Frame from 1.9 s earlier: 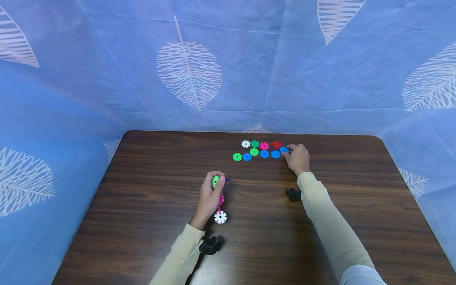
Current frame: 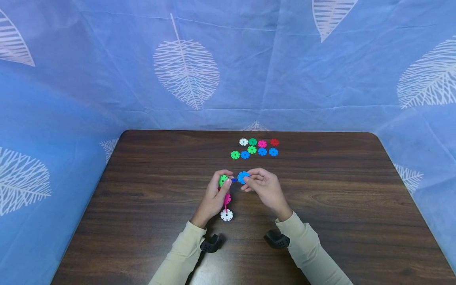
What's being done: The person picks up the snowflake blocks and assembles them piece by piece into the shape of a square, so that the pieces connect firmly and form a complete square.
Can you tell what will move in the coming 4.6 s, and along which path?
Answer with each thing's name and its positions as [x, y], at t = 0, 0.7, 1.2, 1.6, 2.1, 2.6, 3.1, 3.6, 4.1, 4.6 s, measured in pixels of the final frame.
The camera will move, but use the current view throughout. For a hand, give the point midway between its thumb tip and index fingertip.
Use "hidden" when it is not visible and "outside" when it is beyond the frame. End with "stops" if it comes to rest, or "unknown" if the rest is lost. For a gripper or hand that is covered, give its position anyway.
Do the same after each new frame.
blue snowflake block: [244, 177] [241, 179] [240, 180] [241, 180] [236, 181] [235, 180] stops
blue snowflake block: [273, 152] [273, 152] [273, 152] [273, 152] [273, 152] [273, 152] [273, 152] [274, 153] [276, 155] [266, 168]
right hand: [250, 177] [248, 179] [246, 181] [247, 181] [259, 176] [279, 157] [280, 152] [280, 153] [283, 154] [272, 168]

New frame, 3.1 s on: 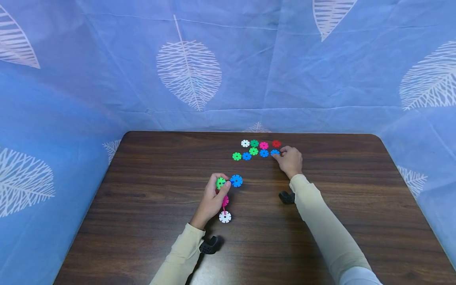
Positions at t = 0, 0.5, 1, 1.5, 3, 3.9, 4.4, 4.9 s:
blue snowflake block: [275, 154] [276, 154] [278, 156] [268, 169] [248, 179] [253, 180] [251, 182] [247, 180]
right hand: [282, 153] [282, 154] [285, 155] [274, 169] [252, 183] [256, 183] [254, 183] [253, 179]

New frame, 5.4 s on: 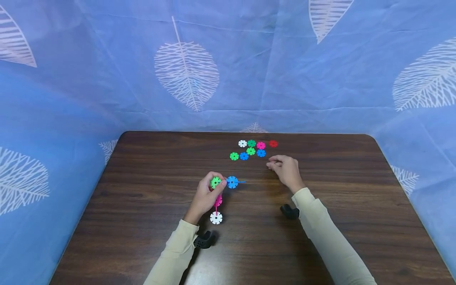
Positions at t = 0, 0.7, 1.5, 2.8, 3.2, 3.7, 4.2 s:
blue snowflake block: [261, 153] [261, 153] [264, 152] [250, 178] [247, 179] [246, 181] [247, 184]
right hand: [272, 161] [268, 152] [269, 151] [254, 174] [252, 176] [251, 178] [252, 179]

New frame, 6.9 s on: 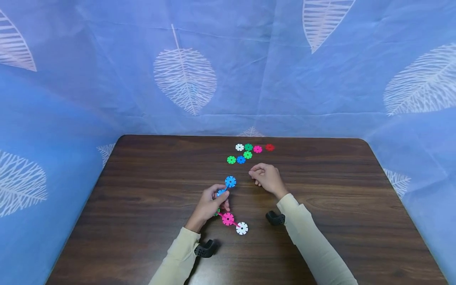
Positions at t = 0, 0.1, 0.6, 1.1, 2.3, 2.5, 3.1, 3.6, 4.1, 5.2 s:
blue snowflake block: [222, 194] [221, 194] [219, 198] [218, 197] [219, 197] [219, 197] [221, 198] [223, 199] [224, 201] [216, 203]
blue snowflake block: [230, 181] [228, 182] [220, 179] [219, 180] [219, 180] [220, 180] [222, 182] [223, 182] [224, 184] [212, 185]
light green snowflake block: [247, 155] [247, 155] [247, 155] [249, 155] [241, 178] [236, 181] [231, 182] [232, 183] [232, 186] [221, 186]
left hand: [234, 190] [232, 190] [228, 191] [228, 189] [224, 182] [225, 183] [227, 184] [228, 185] [229, 186] [224, 182]
right hand: [255, 171] [258, 168] [255, 154] [255, 155] [248, 179] [243, 182] [237, 184] [237, 186] [238, 189] [249, 182]

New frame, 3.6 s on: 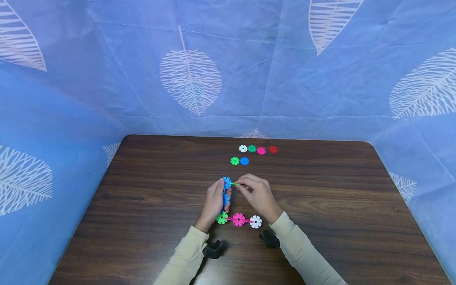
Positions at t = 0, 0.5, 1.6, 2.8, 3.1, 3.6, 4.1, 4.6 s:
blue snowflake block: [227, 183] [227, 184] [216, 185] stops
light green snowflake block: [236, 184] [236, 187] [225, 187] [224, 185] [224, 185] [223, 183] [225, 182] [227, 182]
blue snowflake block: [244, 161] [244, 161] [244, 161] [245, 161] [246, 162] [247, 167] [242, 180] [239, 184]
right hand: [241, 187] [241, 190] [252, 183] [249, 160] [251, 161] [250, 163] [249, 173] [243, 180]

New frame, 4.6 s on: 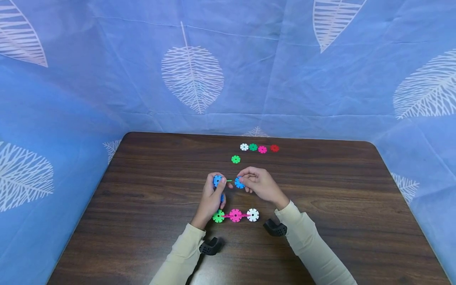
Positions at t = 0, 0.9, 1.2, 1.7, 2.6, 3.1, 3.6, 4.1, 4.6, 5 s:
blue snowflake block: [240, 183] [236, 182] [238, 182] [235, 183] [230, 182] stops
light green snowflake block: [236, 159] [236, 159] [236, 159] [236, 159] [236, 159] [236, 159] [240, 160] [245, 169] [244, 175] [242, 177]
right hand: [244, 178] [243, 179] [244, 180] [241, 181] [244, 159] [241, 158] [244, 159] [250, 169] [248, 177] [246, 180]

